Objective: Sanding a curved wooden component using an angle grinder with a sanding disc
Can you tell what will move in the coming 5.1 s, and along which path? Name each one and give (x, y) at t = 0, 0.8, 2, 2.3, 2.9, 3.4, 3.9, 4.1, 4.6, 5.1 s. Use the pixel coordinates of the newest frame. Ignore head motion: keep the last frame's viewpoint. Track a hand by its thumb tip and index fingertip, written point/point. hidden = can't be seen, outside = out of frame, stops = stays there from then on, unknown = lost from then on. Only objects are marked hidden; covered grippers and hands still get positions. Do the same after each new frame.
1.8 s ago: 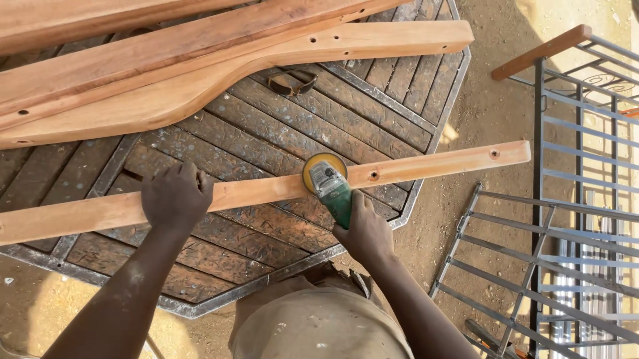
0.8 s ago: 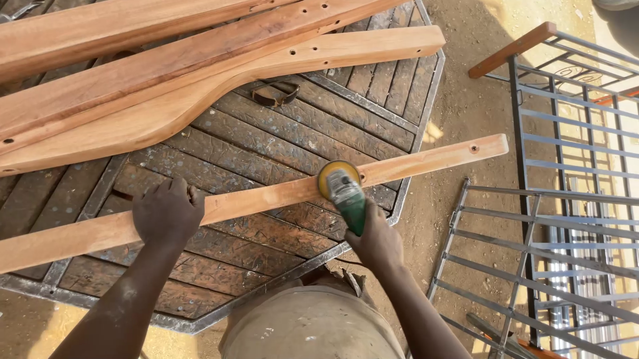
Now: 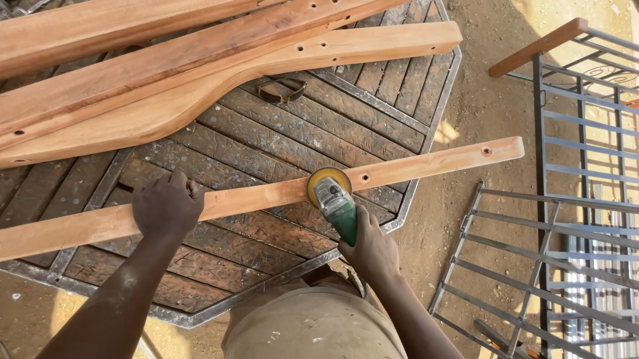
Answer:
green angle grinder with yellow sanding disc: (339, 212) (315, 218) (318, 207) (302, 205) (486, 183) (467, 184) (436, 176) (423, 175) (492, 167) (454, 173)
long curved wooden piece with drilled holes: (190, 208) (187, 207) (188, 206) (190, 205) (209, 201) (242, 191) (245, 184) (251, 182) (264, 179) (269, 180)
left hand: (191, 182)/(184, 194) (192, 180)/(180, 186) (188, 170)/(179, 177) (189, 170)/(179, 179) (321, 173)/(304, 175) (360, 151)/(351, 159) (356, 162)/(344, 147) (357, 159)/(349, 158) (356, 162)/(351, 163) (355, 160)/(352, 163)
right hand: (342, 246)/(358, 208) (316, 252)/(334, 214) (300, 232)/(333, 208) (293, 232)/(319, 201) (474, 203)/(501, 184) (461, 204)/(480, 187) (433, 195)/(447, 181) (425, 197)/(437, 178) (481, 180)/(501, 171) (453, 193)/(465, 177)

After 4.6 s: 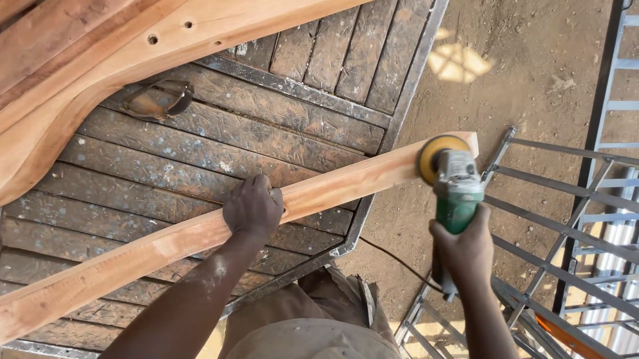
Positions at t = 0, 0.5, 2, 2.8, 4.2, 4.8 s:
green angle grinder with yellow sanding disc: (456, 201) (395, 214) (414, 217) (460, 228) (472, 200) (465, 220)
long curved wooden piece with drilled holes: (115, 265) (114, 273) (121, 266) (125, 267) (131, 262) (130, 259)
right hand: (434, 224)/(471, 206) (385, 251)/(413, 218) (406, 254)/(434, 222) (442, 249)/(468, 237) (449, 219)/(479, 208) (447, 239)/(475, 236)

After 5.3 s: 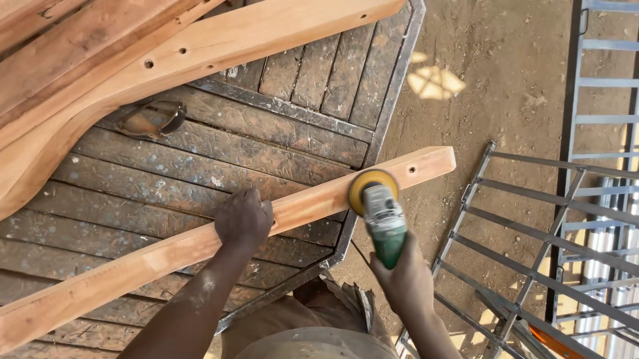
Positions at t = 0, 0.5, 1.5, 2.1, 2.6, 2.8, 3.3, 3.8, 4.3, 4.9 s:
green angle grinder with yellow sanding disc: (385, 227) (469, 211) (358, 228) (466, 190) (443, 185) (487, 181) (356, 227) (437, 200) (383, 221) (297, 257)
long curved wooden piece with drilled holes: (105, 278) (105, 282) (113, 281) (112, 281) (114, 280) (116, 279) (119, 281) (103, 289) (90, 296) (82, 295)
left hand: (261, 203)/(256, 207) (259, 201)/(255, 208) (259, 202)/(253, 210) (259, 204)/(254, 207) (260, 200)/(255, 204) (261, 201)/(255, 203) (259, 201)/(252, 206) (258, 200)/(253, 206) (243, 198)/(240, 197) (227, 257)/(200, 224)
right hand: (372, 256)/(400, 240) (445, 228)/(484, 220) (359, 261)/(384, 222) (439, 207)/(479, 199) (426, 208)/(460, 190) (464, 194)/(497, 193) (361, 258)/(377, 220) (416, 224)/(453, 209) (364, 253)/(404, 231) (294, 296)/(321, 260)

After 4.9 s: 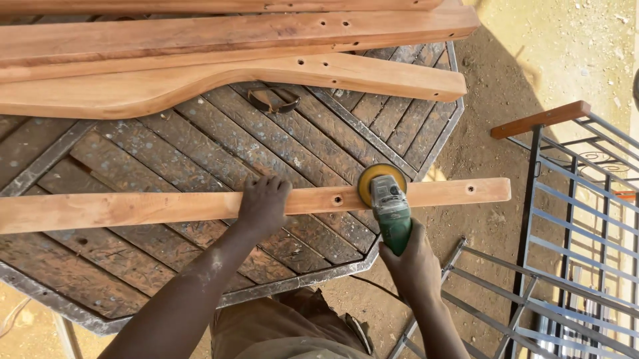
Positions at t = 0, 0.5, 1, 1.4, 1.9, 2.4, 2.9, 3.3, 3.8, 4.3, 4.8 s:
green angle grinder with yellow sanding disc: (391, 216) (374, 223) (433, 233) (327, 233) (370, 232) (413, 229) (380, 224) (331, 222) (520, 230) (450, 299) (419, 315)
long curved wooden piece with drilled holes: (165, 207) (158, 206) (158, 208) (157, 209) (155, 207) (154, 212) (149, 212) (138, 217) (147, 218) (146, 217) (199, 221)
left hand: (295, 222)/(287, 187) (261, 214)/(266, 189) (256, 210)/(264, 190) (258, 212)/(265, 189) (258, 210)/(264, 190) (265, 215)/(263, 191) (257, 212)/(263, 190) (252, 219)/(253, 190) (208, 224)/(217, 192) (131, 241)/(123, 200) (160, 250)/(158, 212)
right hand: (381, 247)/(408, 224) (353, 251)/(384, 238) (409, 249)/(445, 248) (321, 269)/(347, 239) (351, 262)/(382, 247) (390, 250)/(430, 242) (362, 251)/(393, 240) (322, 260)/(350, 234) (498, 238)/(532, 244) (454, 294)/(434, 289) (415, 311)/(397, 307)

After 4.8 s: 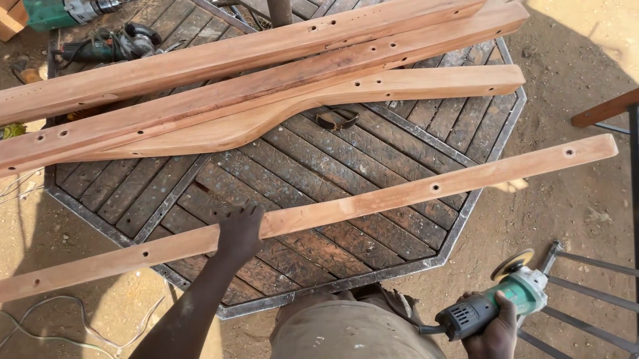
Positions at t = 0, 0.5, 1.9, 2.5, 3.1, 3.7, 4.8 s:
green angle grinder with yellow sanding disc: (504, 299) (576, 220) (471, 204) (386, 231) (411, 226) (432, 229) (326, 239)
long curved wooden piece with drilled holes: (290, 220) (301, 222) (304, 219) (304, 220) (303, 220) (304, 220) (287, 224)
left hand: (263, 245)/(260, 214) (279, 238)/(281, 212) (283, 229)/(280, 211) (281, 230)/(279, 211) (278, 226)/(278, 215) (282, 233)/(278, 209) (210, 253)/(201, 235)
right hand: (499, 295)/(478, 293) (551, 223)/(575, 227) (450, 222)/(484, 219) (379, 256)/(402, 236) (395, 248)/(428, 231) (414, 246)/(449, 237) (308, 257)/(338, 247)

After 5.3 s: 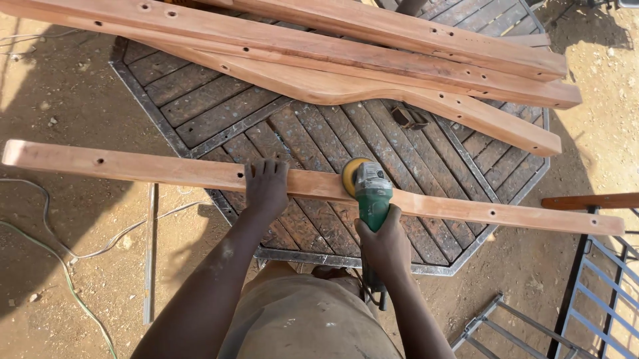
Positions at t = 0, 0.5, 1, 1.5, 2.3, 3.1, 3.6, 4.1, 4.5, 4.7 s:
green angle grinder with yellow sanding disc: (372, 202) (342, 194) (406, 223) (391, 231) (487, 286) (505, 300) (536, 286) (462, 236) (350, 246) (323, 260)
long curved wooden piece with drilled holes: (341, 188) (335, 188) (333, 192) (325, 190) (342, 190) (323, 167) (395, 210) (401, 202) stops
left hand: (285, 192)/(283, 169) (276, 193)/(273, 167) (275, 196)/(274, 168) (272, 195)/(272, 172) (361, 202)/(370, 168) (363, 176)/(375, 152) (461, 225)/(456, 203) (483, 301)/(444, 274) (343, 324)/(325, 288) (310, 349)/(300, 304)
right hand: (358, 222)/(387, 209) (336, 220)/(361, 195) (390, 241)/(411, 241) (379, 256)/(400, 251) (479, 299)/(487, 296) (498, 311)/(502, 311) (524, 295)/(522, 298) (451, 242)/(443, 244) (349, 258)/(334, 256) (321, 271)/(312, 272)

